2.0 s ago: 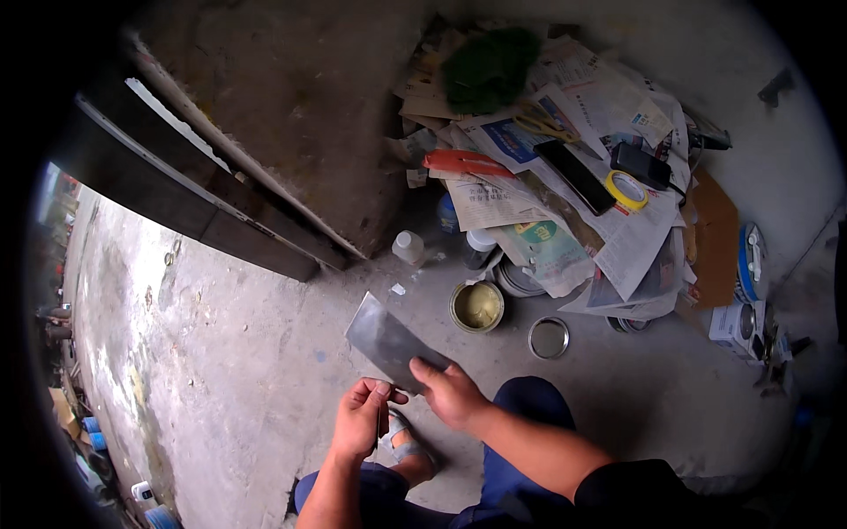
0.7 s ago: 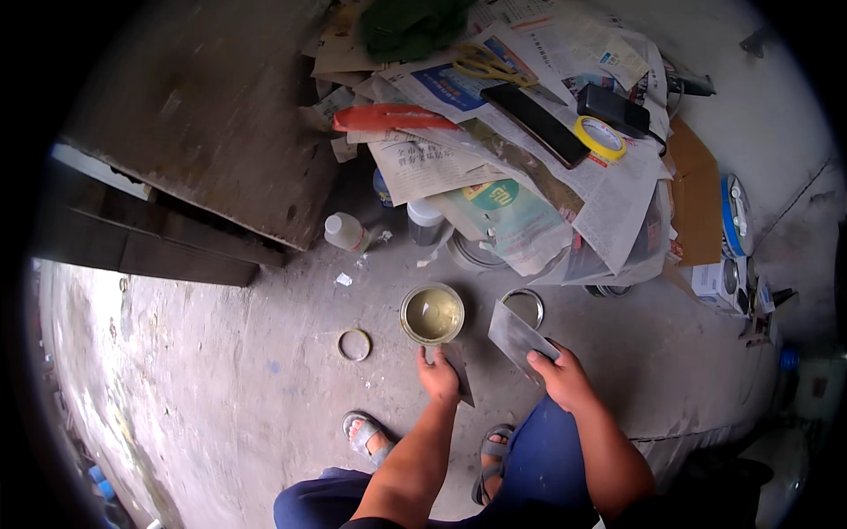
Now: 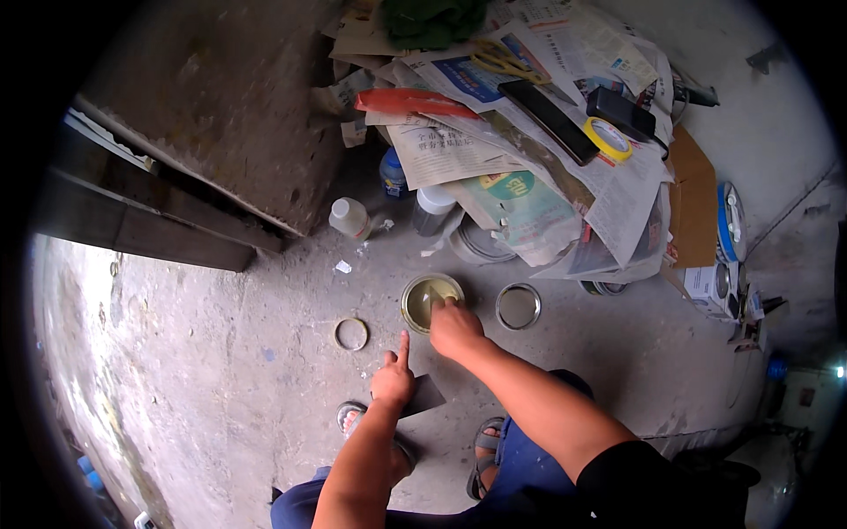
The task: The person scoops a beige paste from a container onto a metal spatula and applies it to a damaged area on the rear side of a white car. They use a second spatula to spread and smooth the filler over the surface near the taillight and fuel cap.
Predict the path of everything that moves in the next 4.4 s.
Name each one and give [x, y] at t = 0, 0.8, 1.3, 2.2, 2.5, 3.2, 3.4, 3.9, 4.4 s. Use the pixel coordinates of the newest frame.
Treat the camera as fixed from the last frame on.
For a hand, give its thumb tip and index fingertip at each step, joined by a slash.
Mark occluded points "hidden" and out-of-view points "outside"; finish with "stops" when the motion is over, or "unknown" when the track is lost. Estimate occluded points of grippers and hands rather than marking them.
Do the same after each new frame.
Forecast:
steel spatula blade: [438, 308] [430, 305] [433, 300] [511, 330] [536, 368] [462, 414] [462, 389] [468, 339] [502, 366]
steel spatula blade: [421, 394] [419, 395] [421, 394] [361, 366] [396, 382] [385, 435] [388, 434] [392, 411] [341, 370]
left hand: [402, 371]/[401, 333] [404, 371]/[407, 333] [403, 370]/[407, 331] [362, 355]/[384, 346] [388, 376]/[407, 350] [376, 425]/[380, 388] [381, 426]/[387, 392] [379, 413]/[380, 374] [322, 378]/[305, 320]
right hand: [440, 323]/[442, 312] [433, 319]/[433, 311] [444, 329]/[437, 322] [525, 345]/[507, 325] [585, 381]/[578, 372] [517, 428]/[506, 447] [508, 408]/[494, 426] [516, 357]/[500, 370] [540, 362]/[532, 327]

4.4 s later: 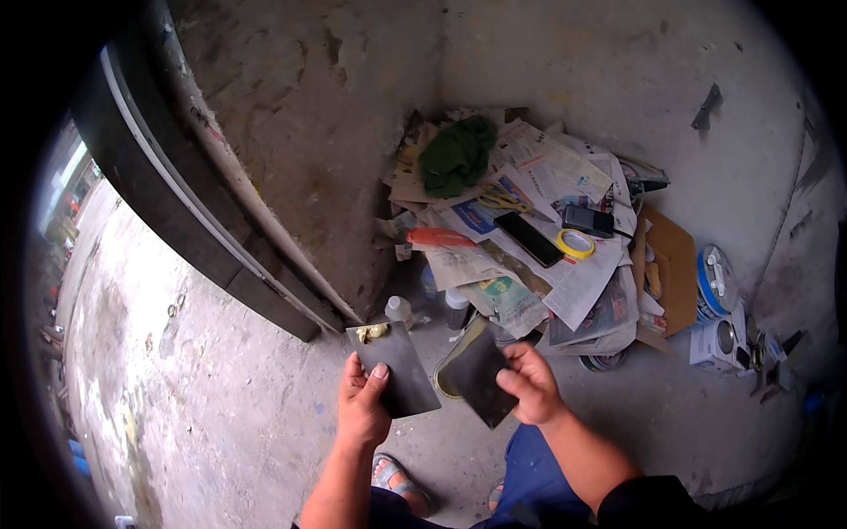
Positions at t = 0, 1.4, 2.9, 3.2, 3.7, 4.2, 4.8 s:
steel spatula blade: [482, 377] [466, 357] [450, 368] [451, 367] [433, 371] [459, 355] [438, 375]
steel spatula blade: [394, 369] [416, 378] [398, 371] [407, 383] [402, 399] [403, 372] [390, 366]
left hand: [385, 368]/[379, 343] [407, 394]/[411, 366] [401, 388]/[399, 353] [415, 394]/[418, 367] [394, 396]/[400, 371] [397, 374]/[388, 354] [388, 374]/[377, 357]
right hand: [502, 374]/[499, 356] [485, 362]/[473, 333] [466, 368]/[462, 346] [466, 365]/[459, 340] [477, 390]/[443, 380] [476, 368]/[469, 326] [453, 393]/[437, 369]

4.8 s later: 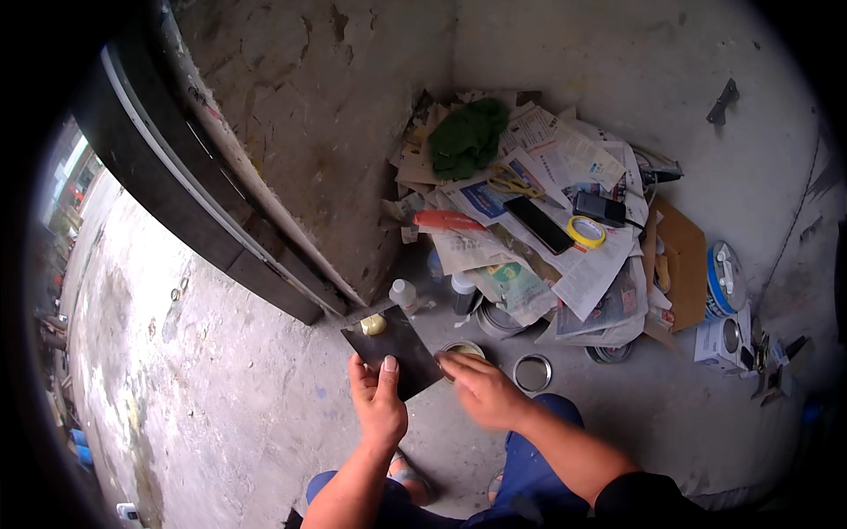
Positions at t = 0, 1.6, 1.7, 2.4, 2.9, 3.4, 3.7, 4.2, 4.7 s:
steel spatula blade: [442, 364] [460, 364] [459, 364] [465, 368] [485, 359] [489, 354] [476, 370] [473, 366] [513, 343]
steel spatula blade: [392, 353] [324, 360] [322, 360] [331, 357] [353, 358] [410, 375] [425, 393] [436, 393] [415, 360]
left hand: [390, 362]/[379, 344] [317, 367]/[306, 346] [315, 368]/[305, 347] [323, 364]/[315, 344] [347, 361]/[342, 341] [399, 372]/[397, 353] [420, 385]/[427, 361] [427, 394]/[432, 370] [408, 377]/[405, 353]
right hand: [457, 383]/[440, 358] [462, 373]/[456, 366] [461, 372]/[455, 365] [470, 380]/[468, 382] [488, 363]/[482, 357] [517, 366]/[513, 357] [520, 381]/[522, 379] [498, 387]/[485, 378] [526, 355]/[526, 333]

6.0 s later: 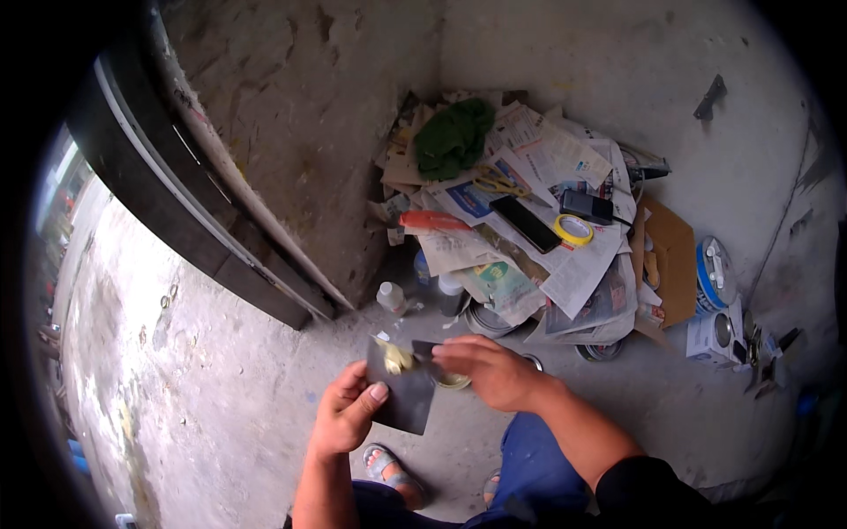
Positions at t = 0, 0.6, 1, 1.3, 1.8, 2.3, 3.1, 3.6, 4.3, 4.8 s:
steel spatula blade: [431, 357] [443, 363] [422, 358] [469, 359] [474, 359] [467, 334] [450, 349] [452, 372] [410, 364] [378, 380]
steel spatula blade: [400, 386] [390, 364] [379, 364] [381, 361] [376, 360] [391, 363] [436, 403] [439, 410] [398, 404] [368, 415]
left hand: [379, 387]/[380, 358] [386, 370]/[372, 352] [381, 374]/[364, 353] [374, 368]/[362, 346] [373, 370]/[361, 346] [388, 378]/[376, 352] [422, 406]/[428, 379] [420, 415]/[431, 390] [387, 406]/[391, 386] [360, 416]/[360, 398]
right hand: [472, 371]/[444, 351] [464, 392]/[441, 350] [457, 393]/[428, 358] [482, 361]/[470, 339] [476, 352]/[468, 340] [476, 331]/[471, 316] [464, 321]/[465, 312] [443, 351]/[446, 347] [543, 388]/[544, 391] [533, 379]/[544, 379]

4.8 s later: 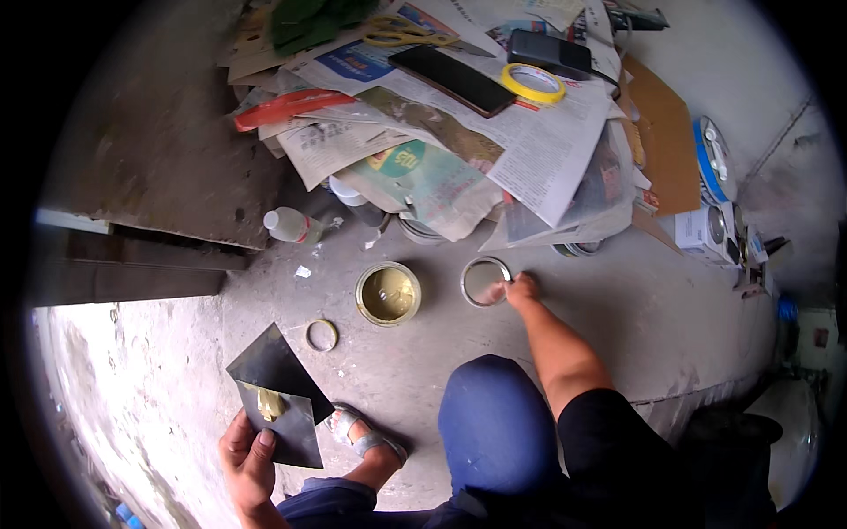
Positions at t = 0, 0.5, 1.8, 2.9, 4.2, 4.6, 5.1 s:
steel spatula blade: [278, 368] [242, 374] [234, 408] [186, 409] hidden hidden hidden
steel spatula blade: [281, 423] [255, 428] [255, 459] [221, 477] hidden hidden hidden
round metal can lid: [486, 282] [433, 281] [366, 273] [376, 276] stops
can of beige filler: [389, 294] [389, 294] [373, 275] stops
left hand: [269, 431]/[266, 399] [244, 438]/[239, 409] [246, 469]/[237, 441] [207, 492]/[209, 447] unknown
right hand: [501, 284]/[514, 281] [452, 305]/[442, 292] [374, 307]/[368, 262] [409, 370]/[420, 363] unknown

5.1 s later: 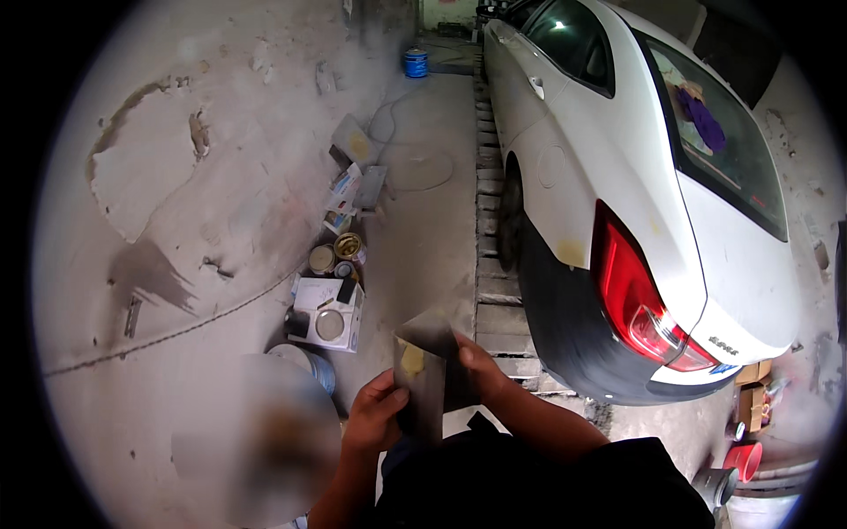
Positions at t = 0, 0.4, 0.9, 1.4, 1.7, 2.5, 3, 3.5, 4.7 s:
steel spatula blade: [443, 354] [423, 262] [422, 145] [428, 110] [448, 94] [528, 121] [541, 122] [553, 126] [558, 124]
steel spatula blade: [418, 389] [385, 277] [391, 155] [385, 109] [393, 98] [484, 104] [481, 114] [463, 129] [456, 133]
left hand: [406, 395]/[418, 369] [370, 278]/[382, 255] [388, 166]/[389, 149] [382, 121]/[383, 111] [386, 103]/[390, 93] [477, 98]/[484, 100] [479, 109]/[486, 114] [462, 124]/[467, 128] [457, 128]/[459, 136]
right hand: [469, 351]/[420, 339] [444, 229]/[408, 230] [416, 168]/[419, 142] [420, 122]/[423, 110] [456, 91]/[449, 92] [515, 121]/[529, 123] [529, 122]/[544, 120] [539, 127]/[552, 121] [543, 125]/[556, 121]

